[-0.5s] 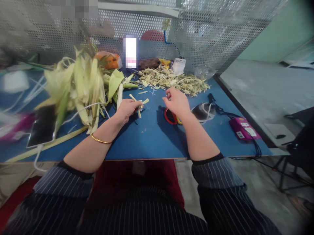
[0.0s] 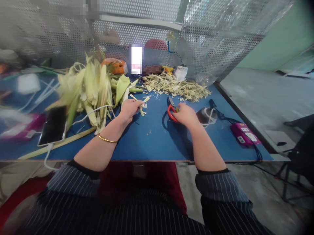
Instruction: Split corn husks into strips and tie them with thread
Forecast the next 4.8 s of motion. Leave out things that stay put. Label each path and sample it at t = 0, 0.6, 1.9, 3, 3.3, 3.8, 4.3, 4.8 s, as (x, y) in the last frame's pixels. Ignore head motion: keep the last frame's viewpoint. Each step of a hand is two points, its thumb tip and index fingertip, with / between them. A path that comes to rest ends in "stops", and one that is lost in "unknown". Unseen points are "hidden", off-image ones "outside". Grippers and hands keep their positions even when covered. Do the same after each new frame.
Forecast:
knotted corn husk strip: (141, 104) (139, 102) (143, 104) (138, 94) (147, 101) (156, 109) (159, 109) (158, 107)
red and yellow scissors: (173, 110) (168, 108) (169, 111) (161, 105) (174, 93) (175, 101) (179, 102) (176, 101)
left hand: (145, 104)/(141, 106) (141, 99)/(137, 102) (146, 100)/(143, 103) (139, 93)/(139, 92) (150, 101)/(148, 100) (158, 106)/(156, 109) (158, 110)/(156, 112) (159, 107)/(158, 107)
right hand: (173, 115)/(176, 109) (165, 110)/(160, 111) (155, 113)/(156, 115) (160, 107)/(162, 107) (167, 101)/(172, 95) (159, 106)/(162, 102) (162, 103)/(164, 100) (158, 103)/(163, 99)

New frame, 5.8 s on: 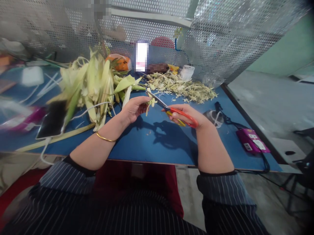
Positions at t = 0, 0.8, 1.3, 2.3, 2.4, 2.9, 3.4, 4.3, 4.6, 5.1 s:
knotted corn husk strip: (151, 101) (153, 102) (156, 100) (160, 111) (159, 112) (150, 99) (153, 102) (157, 111) (160, 107) (147, 98)
red and yellow scissors: (171, 110) (174, 104) (172, 101) (173, 99) (170, 102) (177, 99) (171, 100) (174, 100) (176, 100) (171, 105)
left hand: (151, 99)/(150, 101) (152, 99)/(152, 100) (154, 101)/(153, 101) (162, 110)/(162, 109) (163, 113)/(161, 111) (152, 98)/(147, 99) (152, 101)/(151, 102) (159, 105)/(158, 109) (160, 106)/(159, 109) (146, 96)/(148, 95)
right hand: (170, 115)/(164, 113) (167, 107)/(167, 105) (162, 108)/(165, 100) (163, 109)/(165, 101) (161, 111)/(163, 102) (170, 99)/(170, 100) (162, 106)/(165, 101) (162, 107)/(166, 101) (163, 105)/(169, 99) (164, 116)/(166, 105)

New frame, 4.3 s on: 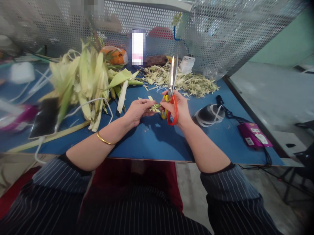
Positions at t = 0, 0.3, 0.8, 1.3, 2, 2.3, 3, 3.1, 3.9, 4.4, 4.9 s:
knotted corn husk strip: (155, 106) (158, 102) (143, 93) (137, 89) (138, 92) (139, 93) (139, 93) (140, 93) (141, 90) (129, 82) (134, 84)
red and yellow scissors: (172, 93) (174, 93) (167, 99) (162, 105) (161, 105) (159, 104) (161, 105) (162, 103) (165, 107) (170, 110) (170, 110)
left hand: (157, 100)/(155, 104) (157, 101)/(157, 104) (142, 91)/(144, 89) (135, 83)/(135, 83) (139, 87)/(138, 86) (142, 88)/(140, 88) (142, 89)/(141, 88) (142, 89)/(141, 88) (144, 93)/(142, 88) (131, 80)/(128, 77) (137, 86)/(135, 83)
right hand: (159, 101)/(164, 95) (160, 99)/(166, 93) (162, 111)/(164, 99) (159, 118)/(161, 106) (156, 114)/(162, 103) (156, 113)/(161, 102) (158, 111)/(162, 106) (159, 109)/(164, 105) (169, 110)/(173, 107) (130, 118)/(129, 104) (152, 89)/(151, 89)

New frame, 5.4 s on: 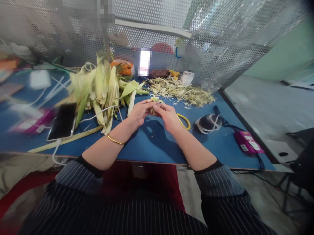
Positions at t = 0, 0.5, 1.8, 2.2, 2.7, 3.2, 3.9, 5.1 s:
knotted corn husk strip: (154, 102) (154, 105) (154, 100) (154, 102) (153, 100) (148, 96) (149, 98) (152, 102)
red and yellow scissors: (182, 120) (182, 120) (182, 120) (173, 116) (173, 104) (166, 111) (166, 112) (173, 106)
left hand: (158, 102)/(157, 102) (157, 104)/(155, 105) (159, 104)/(156, 105) (153, 96)/(153, 98) (151, 98)/(149, 98) (146, 96)/(144, 95) (148, 97)/(146, 96) (153, 98)/(151, 99)
right hand: (153, 106)/(154, 110) (154, 112)/(156, 116) (157, 110)/(158, 112) (177, 121)/(179, 115) (175, 113)/(173, 101) (160, 118)/(162, 110) (159, 117)/(161, 113) (164, 106)/(165, 104)

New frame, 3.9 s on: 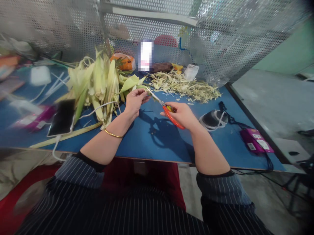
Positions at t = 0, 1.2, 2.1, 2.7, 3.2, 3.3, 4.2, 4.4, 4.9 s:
knotted corn husk strip: (149, 93) (152, 97) (149, 90) (149, 90) (149, 91) (150, 91) (150, 90) (154, 95) (162, 102)
red and yellow scissors: (166, 108) (175, 101) (175, 106) (175, 107) (175, 107) (175, 107) (180, 102) (176, 109) (177, 115)
left hand: (148, 92)/(146, 91) (154, 93)/(151, 95) (149, 95)/(147, 92) (150, 95)/(148, 92) (149, 95)/(148, 93) (149, 95)/(148, 93) (151, 96)/(148, 92) (154, 96)/(151, 93) (163, 103)/(161, 99)
right hand: (159, 113)/(162, 109) (165, 102)/(166, 100) (169, 113)/(171, 104) (169, 113)/(171, 104) (170, 113)/(171, 107) (171, 112)/(171, 109) (175, 107)/(177, 104) (177, 112)/(180, 104) (173, 99)/(171, 100)

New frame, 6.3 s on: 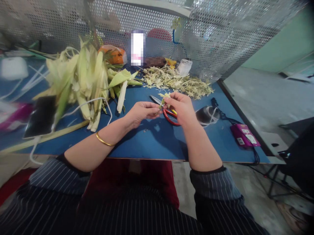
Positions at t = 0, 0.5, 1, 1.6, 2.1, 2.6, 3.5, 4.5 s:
wide green corn husk leaf: (120, 77) (120, 77) (120, 77) (120, 77) (120, 77) (122, 65) (148, 99) (144, 87)
left hand: (162, 110)/(160, 109) (160, 108)/(157, 110) (152, 103)/(152, 102) (135, 91)/(137, 92) unknown
right hand: (162, 98)/(168, 101) (162, 96)/(169, 101) (171, 89)/(166, 92) (162, 109)/(162, 105) (161, 109)/(162, 105) (161, 103)/(161, 101) (158, 110)/(157, 104) (156, 101)/(159, 95)

